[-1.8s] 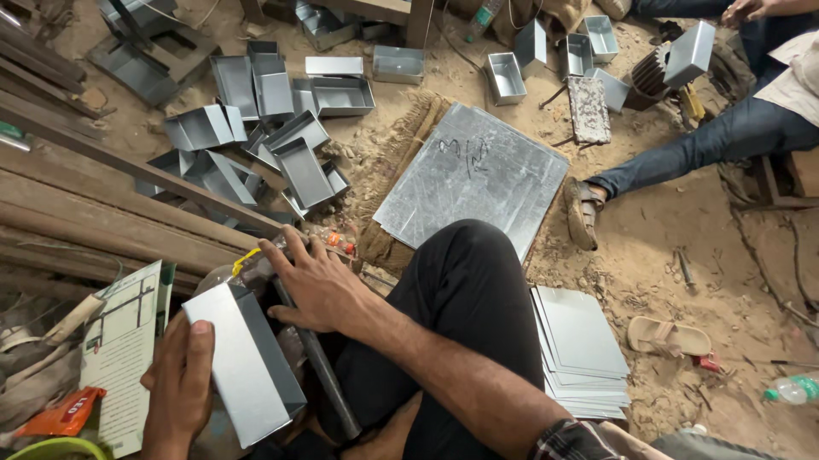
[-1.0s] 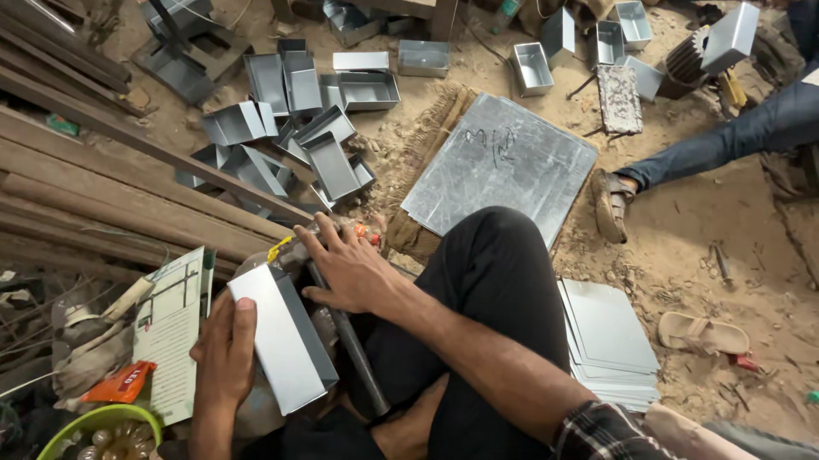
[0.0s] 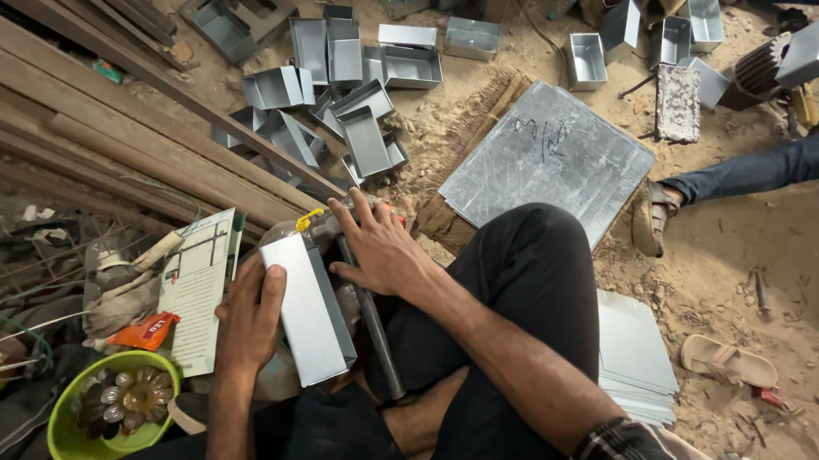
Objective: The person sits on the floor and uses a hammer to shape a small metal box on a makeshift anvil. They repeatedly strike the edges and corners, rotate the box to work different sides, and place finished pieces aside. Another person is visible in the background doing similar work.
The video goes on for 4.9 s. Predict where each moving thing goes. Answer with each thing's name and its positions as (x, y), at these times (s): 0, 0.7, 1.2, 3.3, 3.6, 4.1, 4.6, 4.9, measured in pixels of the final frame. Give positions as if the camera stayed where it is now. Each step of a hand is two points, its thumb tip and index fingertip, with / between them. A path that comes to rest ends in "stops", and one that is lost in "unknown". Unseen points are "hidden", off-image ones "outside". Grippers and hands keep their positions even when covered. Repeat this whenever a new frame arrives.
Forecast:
small sheet-metal box: (308, 308) (308, 307) (298, 312) (313, 296) (331, 295) (321, 301) (324, 296) (298, 287)
metal-handled hammer: (365, 300) (365, 296) (361, 285) (364, 299) (398, 198) (250, 218) (273, 216) (354, 199)
left hand: (275, 269)/(277, 249) (276, 268)/(275, 249) (263, 272)/(256, 257) (326, 274)/(294, 244) (329, 279)/(308, 260) (308, 283)/(261, 283) (312, 278)/(269, 280) (301, 283)/(237, 248)
right hand: (332, 270)/(337, 196) (334, 266)/(338, 194) (341, 252)/(355, 178) (336, 266)/(358, 193) (382, 214)/(405, 162) (284, 242)/(218, 190) (299, 234)/(248, 169) (355, 207)/(348, 149)

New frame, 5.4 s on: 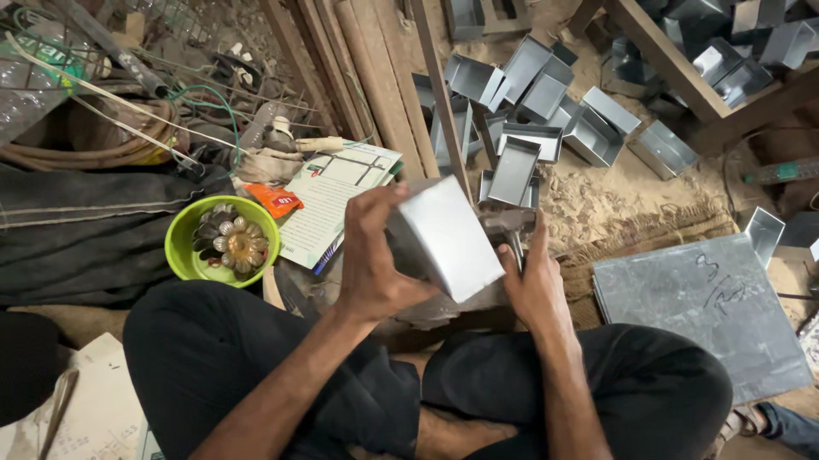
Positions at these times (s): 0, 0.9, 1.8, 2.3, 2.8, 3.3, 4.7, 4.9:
small sheet-metal box: (445, 240) (456, 218) (419, 280) (426, 275) (456, 232) (454, 230) (456, 240) (461, 244)
metal-handled hammer: (513, 240) (519, 239) (539, 256) (510, 305) (605, 284) (591, 279) (547, 282) (638, 298)
left hand: (461, 277)/(398, 192) (463, 278)/(425, 178) (394, 241)/(392, 239) (400, 242)/(405, 228) (416, 224)/(419, 192) (412, 236)/(417, 200) (423, 251)/(421, 209) (420, 254)/(421, 209)
right hand: (503, 249)/(544, 209) (509, 250)/(552, 209) (534, 288)/(584, 219) (523, 347)/(513, 265) (595, 313)/(678, 249) (588, 310)/(666, 247) (546, 318)/(613, 252) (595, 333)/(741, 318)

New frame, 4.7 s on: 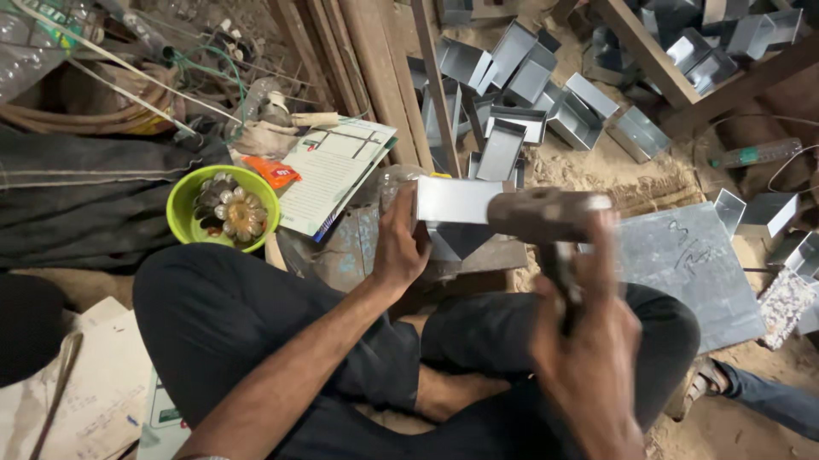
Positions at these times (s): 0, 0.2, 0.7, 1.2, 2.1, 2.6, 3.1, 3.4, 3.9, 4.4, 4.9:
small sheet-metal box: (457, 215) (461, 219) (468, 214) (450, 231) (455, 216) (445, 231) (457, 245) (456, 241) (473, 192) (462, 183) (460, 187)
metal-handled hammer: (554, 245) (643, 254) (629, 244) (637, 249) (509, 173) (572, 230) (539, 231) (612, 206) (611, 233) (581, 226) (563, 229)
left hand: (423, 227)/(423, 184) (420, 229)/(423, 184) (432, 219)/(431, 185) (477, 287)/(481, 219) (449, 258)/(443, 178) (459, 263)/(444, 207) (462, 272)/(447, 236) (474, 277)/(451, 234) (486, 236)/(470, 211) (475, 237)/(477, 225) (476, 235)/(473, 230)
right hand: (550, 282)/(620, 212) (600, 291)/(741, 263) (604, 269)/(723, 220) (614, 267)/(720, 219) (518, 199)/(527, 133) (569, 254)/(628, 187) (540, 268)/(588, 205) (587, 249)/(663, 180) (599, 260)/(678, 195) (581, 260)/(635, 185) (560, 269)/(596, 189)

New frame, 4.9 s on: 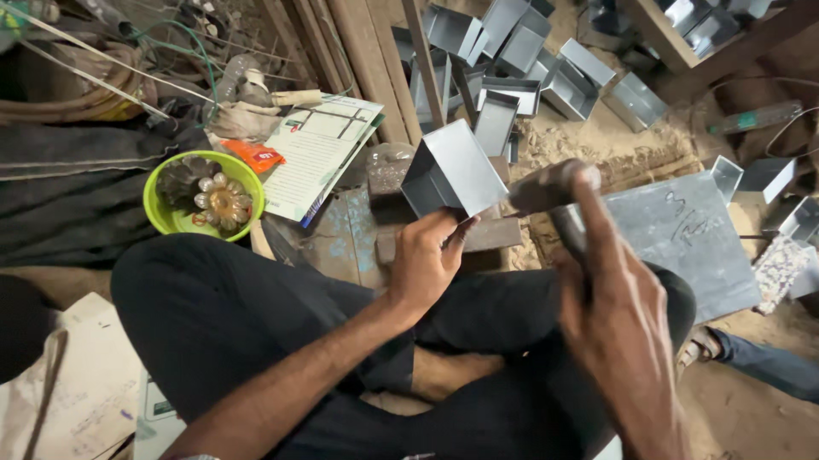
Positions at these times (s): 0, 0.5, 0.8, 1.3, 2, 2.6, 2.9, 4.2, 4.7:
small sheet-metal box: (453, 174) (451, 169) (454, 174) (455, 172) (453, 173) (428, 185) (416, 177) (409, 142) (372, 159)
metal-handled hammer: (563, 217) (558, 205) (626, 200) (581, 215) (527, 238) (545, 213) (540, 222) (545, 233) (539, 226)
left hand: (472, 223)/(469, 218) (471, 222)/(464, 223) (475, 224)/(464, 227) (470, 225)/(469, 216) (472, 226)/(472, 214) (436, 180)/(440, 183) (401, 162)/(405, 165) (353, 140)/(395, 131) (330, 145)/(379, 134)
right hand: (560, 258)/(598, 174) (559, 251)/(586, 160) (603, 251)/(677, 172) (562, 262)/(614, 180) (532, 272)/(580, 186) (542, 221)/(590, 183) (533, 227)/(576, 199) stops

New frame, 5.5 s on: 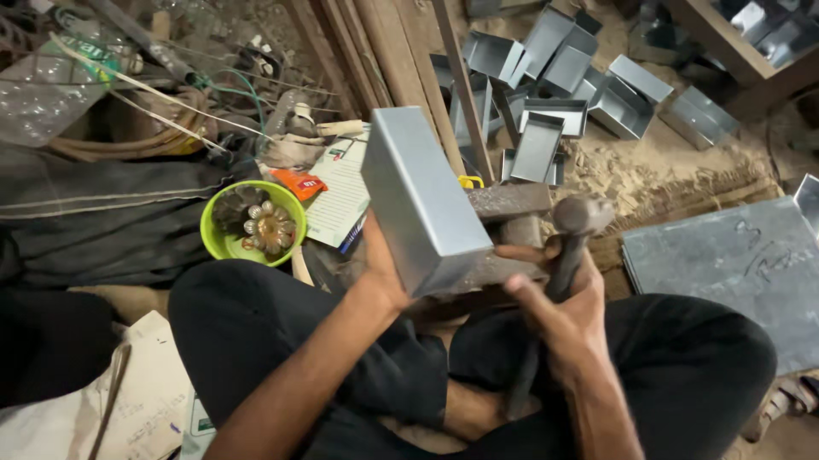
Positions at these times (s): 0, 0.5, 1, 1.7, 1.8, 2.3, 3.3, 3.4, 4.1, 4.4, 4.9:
small sheet-metal box: (422, 199) (457, 206) (498, 219) (469, 211) (470, 210) (465, 210) (450, 218) (454, 217) stops
metal-handled hammer: (568, 259) (574, 179) (615, 170) (572, 160) (556, 150) (560, 110) (599, 212) (573, 214) (579, 191) (530, 209) (542, 190)
left hand: (379, 190)/(431, 184) (433, 219)/(421, 200) (501, 282)/(461, 168) (464, 272)/(429, 172) (464, 272)/(429, 170) (462, 272)/(426, 170) (465, 244)/(438, 197) (469, 242)/(439, 194) (465, 242)/(431, 208) stops
right hand: (509, 276)/(537, 257) (490, 224)/(536, 196) (563, 200)/(586, 176) (583, 178)/(591, 171) (575, 168)/(577, 161) (559, 136)/(565, 132) (595, 233)/(605, 215) (572, 236)/(590, 210) (578, 227)/(585, 208) (538, 230)/(540, 210) (538, 218)/(548, 196)

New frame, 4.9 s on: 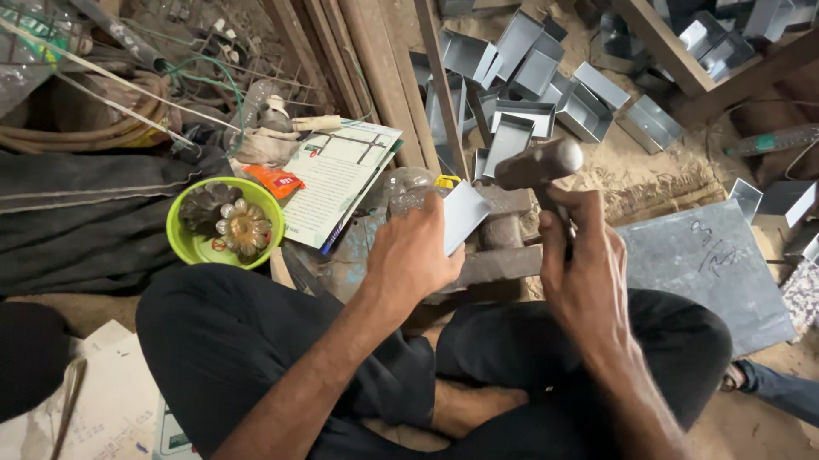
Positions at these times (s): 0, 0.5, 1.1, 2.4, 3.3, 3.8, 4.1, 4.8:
small sheet-metal box: (456, 217) (456, 221) (405, 185) (645, 161) (637, 425) (689, 388) hidden hidden
metal-handled hammer: (546, 192) (490, 181) (499, 224) (578, 284) (579, 278) (585, 276) (546, 261) (514, 262)
left hand: (458, 243)/(431, 211) (462, 245)/(435, 213) (412, 175)/(398, 154) (466, 211)/(446, 188) (504, 268)/(510, 213) (508, 267)/(511, 209) (500, 265)/(498, 204) (493, 269)/(490, 205)
right hand: (541, 219)/(551, 198) (510, 198)/(520, 176) (511, 234)/(537, 211) (662, 256)/(629, 219) (654, 421)/(645, 418) (739, 393)/(732, 385) outside (584, 282)/(602, 260)

